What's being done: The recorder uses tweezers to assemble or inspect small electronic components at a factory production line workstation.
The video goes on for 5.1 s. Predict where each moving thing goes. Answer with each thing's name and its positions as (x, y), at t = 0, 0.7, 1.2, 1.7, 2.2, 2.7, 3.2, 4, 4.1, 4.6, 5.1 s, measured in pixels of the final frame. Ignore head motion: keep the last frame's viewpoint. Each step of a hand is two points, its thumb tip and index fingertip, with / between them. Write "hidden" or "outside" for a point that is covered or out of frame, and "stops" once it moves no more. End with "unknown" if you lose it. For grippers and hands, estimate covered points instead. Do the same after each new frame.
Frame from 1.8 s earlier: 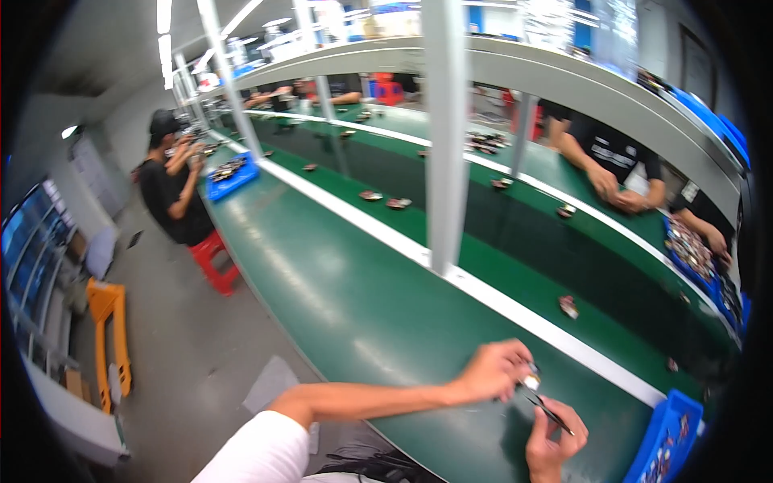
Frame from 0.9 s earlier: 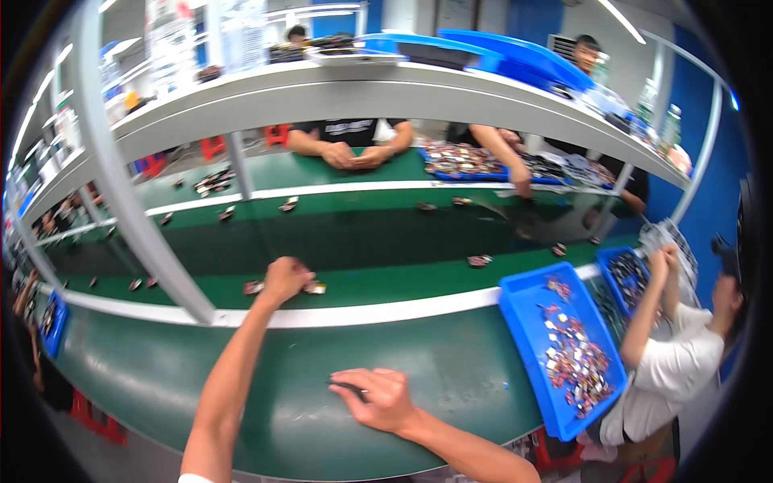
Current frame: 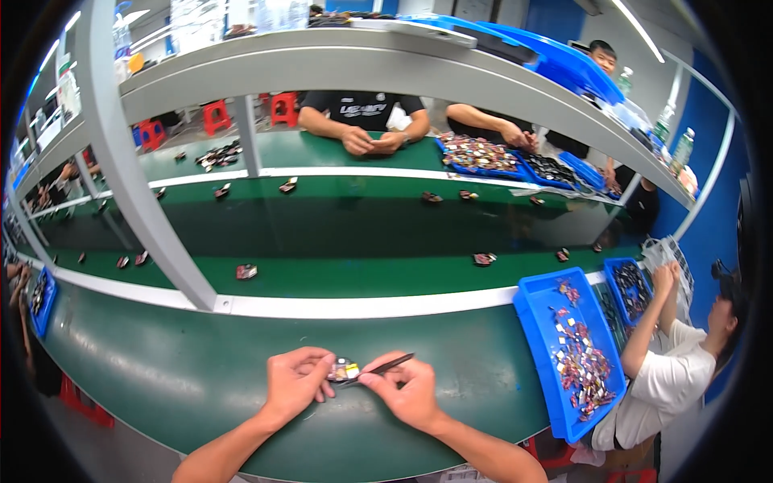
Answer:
black tweezers: (380, 368) (387, 369) (391, 367) (389, 365) (390, 365) (393, 374) (393, 377) (390, 376) (388, 379) (373, 389) (363, 398)
small black electronic module with battery: (342, 369) (347, 368) (351, 369) (352, 370) (354, 371) (355, 370) (358, 371) (358, 371) (357, 371) (344, 376) (338, 373)
right hand: (363, 375)/(366, 369) (374, 375)/(381, 368) (371, 373)/(376, 366) (374, 371)/(376, 365) (376, 372)/(376, 367) (374, 377)/(380, 373) (373, 378)/(378, 374) (372, 378)/(378, 370) (370, 380)/(374, 373) (357, 388)/(357, 384) (355, 393)/(355, 390)

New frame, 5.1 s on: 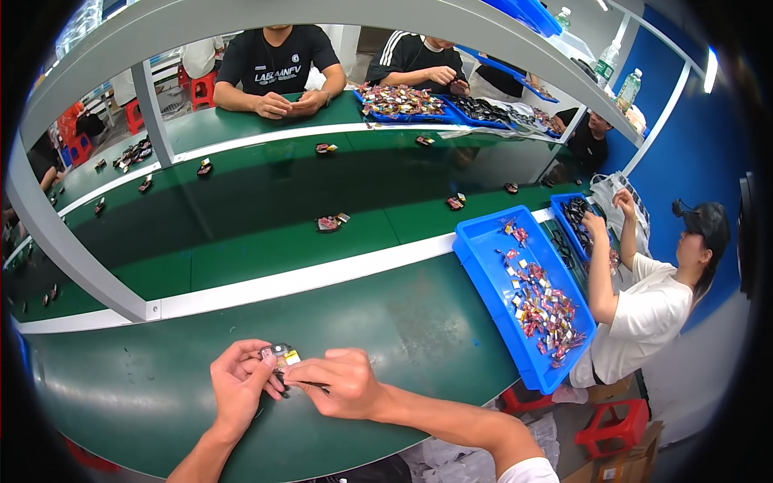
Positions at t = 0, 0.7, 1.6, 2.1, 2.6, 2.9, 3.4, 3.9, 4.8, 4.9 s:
black tweezers: (306, 383) (309, 366) (299, 371) (304, 372) (323, 351) (321, 356) (325, 354) (325, 350) (329, 368) (330, 368)
small black electronic module with battery: (280, 357) (262, 332) (129, 277) stops
small black electronic module with battery: (331, 222) (331, 222) (299, 233) (261, 319) (271, 373) stops
left hand: (271, 357)/(270, 349) (253, 327)/(252, 320) (292, 224)/(283, 228) (241, 309)/(242, 311) (266, 363)/(266, 361) unknown
right hand: (297, 379)/(294, 377) (298, 365)/(299, 361) (289, 369)/(290, 362) (290, 372)/(293, 364) (305, 363)/(308, 355) (306, 366)/(309, 359) (310, 366)/(313, 358) (312, 361)/(312, 356) (307, 375)/(311, 369) (308, 375)/(311, 369)

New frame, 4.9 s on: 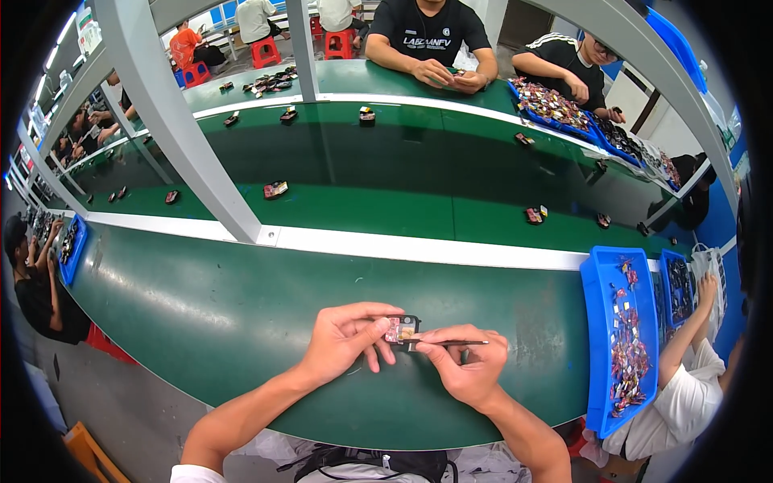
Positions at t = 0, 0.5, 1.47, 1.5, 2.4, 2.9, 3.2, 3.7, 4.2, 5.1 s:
black tweezers: (447, 343) (446, 340) (433, 356) (429, 357) (405, 340) (414, 336) (414, 341) (405, 336) (410, 330) (448, 328)
small black electronic module with battery: (401, 330) (402, 330) (394, 331) (390, 332) (342, 292) (330, 187) (304, 188) stops
small black electronic module with battery: (535, 215) (535, 215) (535, 215) (535, 215) (535, 215) (535, 215) (535, 215) (435, 209) (372, 301) (407, 321)
left hand: (387, 321)/(400, 313) (386, 323)/(399, 315) (387, 320)/(397, 317) (383, 320)/(393, 317) (358, 296)/(361, 286) (337, 171)/(333, 155) (447, 198)/(446, 198) (437, 205)/(433, 203) (365, 293)/(367, 287) (398, 318)/(401, 309)
right hand: (421, 343)/(429, 339) (421, 341)/(427, 334) (416, 351)/(416, 348) (412, 353)/(411, 349) (397, 337)/(404, 335) (406, 332)/(413, 329) (401, 338)/(409, 334) (396, 335)/(405, 331) (394, 340)/(404, 326) (430, 333)/(436, 327)

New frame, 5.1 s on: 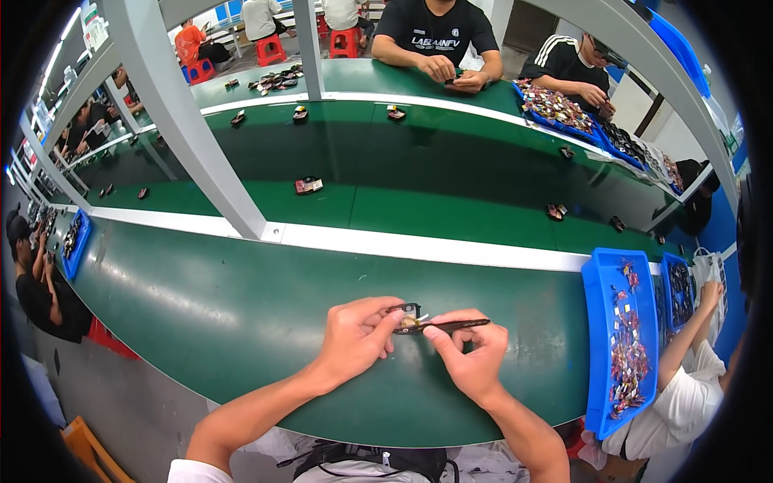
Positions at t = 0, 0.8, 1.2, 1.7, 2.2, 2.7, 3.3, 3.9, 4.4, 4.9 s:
black tweezers: (449, 325) (455, 316) (456, 317) (456, 314) (455, 315) (454, 314) (455, 314) (458, 315) (463, 328) (463, 334)
small black electronic module with battery: (408, 318) (416, 318) (420, 319) (426, 315) (427, 317) (440, 315) (430, 312) (435, 314) (428, 316) (420, 316)

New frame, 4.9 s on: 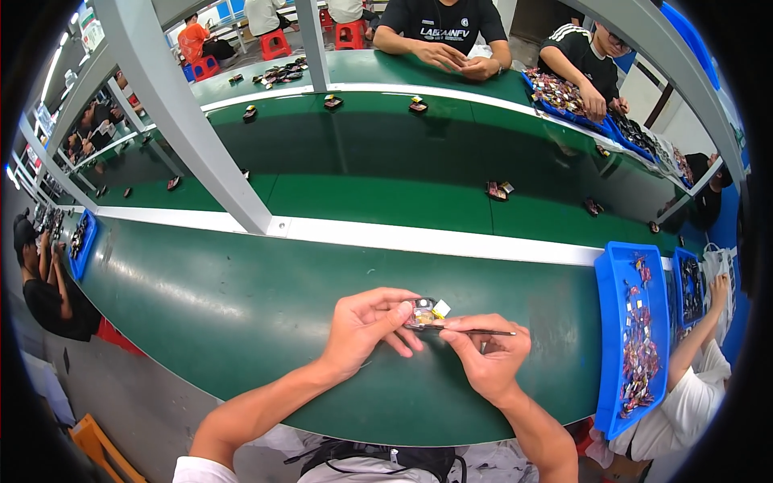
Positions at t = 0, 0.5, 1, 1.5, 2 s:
black tweezers: (471, 331) (473, 321) (469, 329) (462, 344) (445, 333)
small black electronic module with battery: (424, 314) (425, 315) (424, 315) (426, 316) (407, 292)
left hand: (406, 305)/(419, 296) (411, 310)/(423, 298) (412, 309)/(423, 301) (417, 318)/(425, 300) (400, 289)/(399, 279)
right hand: (443, 330)/(452, 325) (450, 325)/(455, 316) (445, 330)/(454, 321) (438, 337)/(440, 337) (430, 328)/(433, 328)

